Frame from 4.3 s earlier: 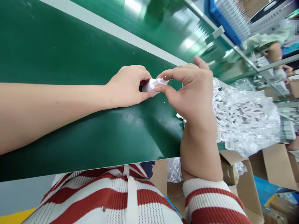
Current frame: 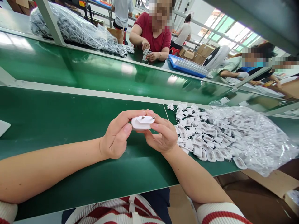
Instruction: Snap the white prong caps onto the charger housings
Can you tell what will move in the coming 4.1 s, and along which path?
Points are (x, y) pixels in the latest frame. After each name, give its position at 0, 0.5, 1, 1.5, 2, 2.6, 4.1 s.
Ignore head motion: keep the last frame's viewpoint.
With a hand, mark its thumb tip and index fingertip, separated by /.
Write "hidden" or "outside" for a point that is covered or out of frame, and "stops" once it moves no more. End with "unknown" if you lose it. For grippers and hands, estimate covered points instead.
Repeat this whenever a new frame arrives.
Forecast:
white charger housing: (141, 126) (140, 126) (137, 125) (132, 123) (136, 124) stops
white prong cap: (144, 121) (142, 121) (138, 123) (133, 122) (137, 123) (137, 127) (138, 125)
left hand: (129, 128)/(146, 114) (135, 134)/(145, 115) (135, 128)/(145, 117) (134, 118)/(141, 117) (138, 130)/(142, 118) (137, 133)/(144, 120) (134, 125)/(141, 117)
right hand: (142, 127)/(148, 128) (141, 125)/(146, 129) (142, 128)/(142, 134) (139, 126)/(137, 129) (142, 127)/(141, 132) (139, 129)/(140, 137) (138, 130)/(135, 135)

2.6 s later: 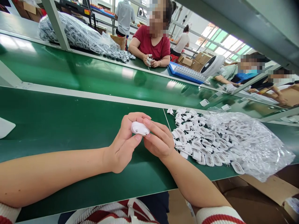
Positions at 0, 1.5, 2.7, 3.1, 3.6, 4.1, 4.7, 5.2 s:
white charger housing: (139, 129) (138, 128) (140, 119) (141, 118) (143, 118) (117, 84) (100, 82) (100, 82)
white prong cap: (141, 129) (142, 128) (142, 111) (140, 112) (142, 113) (116, 80) (99, 76) (99, 76)
white charger housing: (204, 103) (204, 103) (204, 103) (204, 103) (204, 103) (204, 103) (204, 103) (182, 93)
white prong cap: hidden hidden (183, 111) (179, 111) (174, 110) (169, 109) (183, 104) (180, 104)
left hand: (140, 135)/(146, 124) (137, 128)/(143, 121) (145, 117)/(136, 115) (145, 119)/(134, 110) (146, 117)/(139, 113) (122, 88)/(114, 82) (162, 98)/(157, 89) (156, 95)/(155, 89)
right hand: (141, 132)/(142, 139) (140, 133)/(138, 137) (133, 126)/(137, 113) (156, 111)/(164, 102) (162, 117)/(164, 111) (160, 111)/(161, 104) (174, 102)/(176, 101) (171, 103)/(174, 103)

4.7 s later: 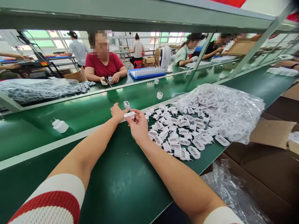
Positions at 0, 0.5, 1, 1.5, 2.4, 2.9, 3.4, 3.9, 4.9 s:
white charger housing: (127, 105) (117, 109) (100, 162) (95, 166) (92, 167) (91, 168) (90, 165) (73, 131) (42, 137)
white prong cap: (129, 115) (132, 115) (94, 157) (81, 174) (78, 173) (74, 175) (87, 161) (68, 129) (36, 133)
white charger housing: (160, 95) (160, 95) (160, 95) (160, 95) (160, 95) (160, 95) (160, 95) (160, 95) (111, 132)
white prong cap: hidden hidden hidden hidden hidden hidden hidden (131, 123) (119, 131)
left hand: (129, 109)/(121, 104) (120, 111)/(116, 106) (110, 167)/(105, 147) (108, 165)/(106, 160) (109, 163)/(106, 160) (109, 164)/(107, 160) (107, 163)/(105, 156) (83, 132)/(80, 128) (109, 139)/(108, 132)
right hand: (125, 115)/(131, 111) (128, 115)/(133, 112) (105, 147)/(104, 142) (101, 157)/(96, 157) (100, 157)/(97, 157) (98, 160)/(92, 154) (125, 136)/(124, 126) (131, 132)/(130, 129) (111, 136)/(112, 128)

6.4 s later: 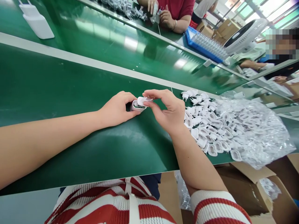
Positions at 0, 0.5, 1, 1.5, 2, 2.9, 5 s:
white charger housing: (137, 106) (135, 107) (134, 107) (134, 107) (138, 105) (135, 94) hidden
white prong cap: (144, 100) (141, 103) (140, 103) (140, 105) (142, 101) (135, 109) hidden
clear plastic bag of caps: (255, 129) (255, 129) (255, 129) (255, 129) (255, 129) (255, 129) (274, 133)
left hand: (141, 112)/(139, 107) (140, 113)/(138, 108) (140, 112)/(137, 110) (140, 112)/(138, 110) (142, 112)/(139, 107) (135, 102)/(142, 92) unknown
right hand: (149, 100)/(142, 96) (145, 102)/(138, 99) (144, 102)/(137, 100) (144, 102)/(135, 103) (137, 107)/(145, 76) (137, 110)/(140, 86) (291, 157)/(291, 156)

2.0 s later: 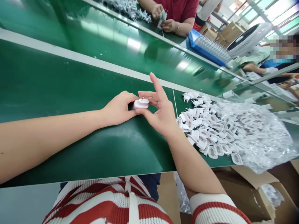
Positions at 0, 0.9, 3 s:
white charger housing: (139, 105) (136, 96) hidden
white prong cap: (143, 101) (136, 108) hidden
clear plastic bag of caps: (255, 134) (255, 134) (276, 137)
left hand: (143, 111)/(140, 107) (136, 102)/(144, 92) unknown
right hand: (138, 107)/(147, 76) (138, 110)/(142, 86) (293, 161)/(293, 160)

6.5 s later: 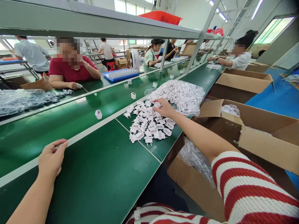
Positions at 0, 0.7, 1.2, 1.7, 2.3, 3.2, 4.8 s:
white charger housing: (99, 114) (99, 114) (92, 132) (90, 170) (90, 170) (88, 173) hidden
white prong cap: hidden hidden (126, 117) (112, 130) (80, 161) (82, 171) hidden
left hand: (68, 142)/(66, 141) (86, 126)/(75, 126) (97, 132)/(96, 128) (100, 173)/(87, 158) (96, 175)/(88, 162) (94, 173)/(92, 169) unknown
right hand: (153, 108)/(152, 102) (147, 117)/(146, 110) (128, 121)/(125, 116) unknown

